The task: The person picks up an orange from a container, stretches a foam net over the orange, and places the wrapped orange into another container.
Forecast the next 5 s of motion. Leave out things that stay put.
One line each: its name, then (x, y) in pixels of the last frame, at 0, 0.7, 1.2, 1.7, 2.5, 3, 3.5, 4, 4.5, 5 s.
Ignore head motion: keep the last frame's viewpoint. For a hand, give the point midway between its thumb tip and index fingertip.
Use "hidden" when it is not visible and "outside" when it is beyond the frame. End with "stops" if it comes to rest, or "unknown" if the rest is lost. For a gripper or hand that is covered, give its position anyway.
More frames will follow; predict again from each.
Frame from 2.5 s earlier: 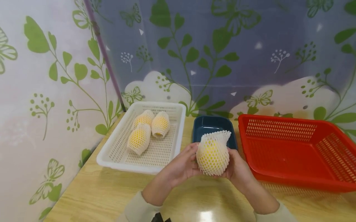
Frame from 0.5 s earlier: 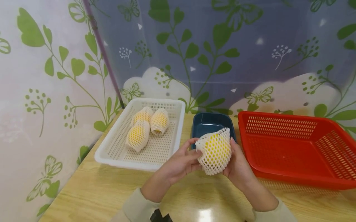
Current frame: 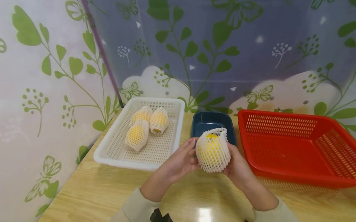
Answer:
orange in white foam net: (212, 152) (212, 153) (213, 152) (212, 152) (213, 152) (210, 155) (208, 156) (210, 155) (210, 159) (212, 165)
left hand: (197, 138) (199, 141) (198, 139) (198, 141) (200, 140) (206, 147) (203, 148) (199, 146) (200, 149) (206, 155)
right hand: (217, 140) (218, 136) (217, 138) (218, 138) (218, 138) (215, 143) (220, 142) (216, 148) (215, 152) (217, 158)

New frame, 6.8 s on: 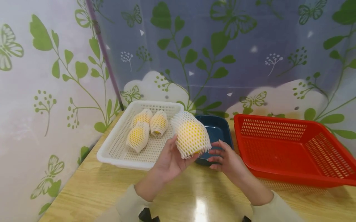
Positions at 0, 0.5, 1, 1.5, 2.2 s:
orange in white foam net: (191, 136) (155, 121) (153, 124) (161, 136) hidden
left hand: (185, 132) (153, 117) (152, 120) (161, 134) unknown
right hand: (213, 141) (188, 142) (169, 148) (167, 154) unknown

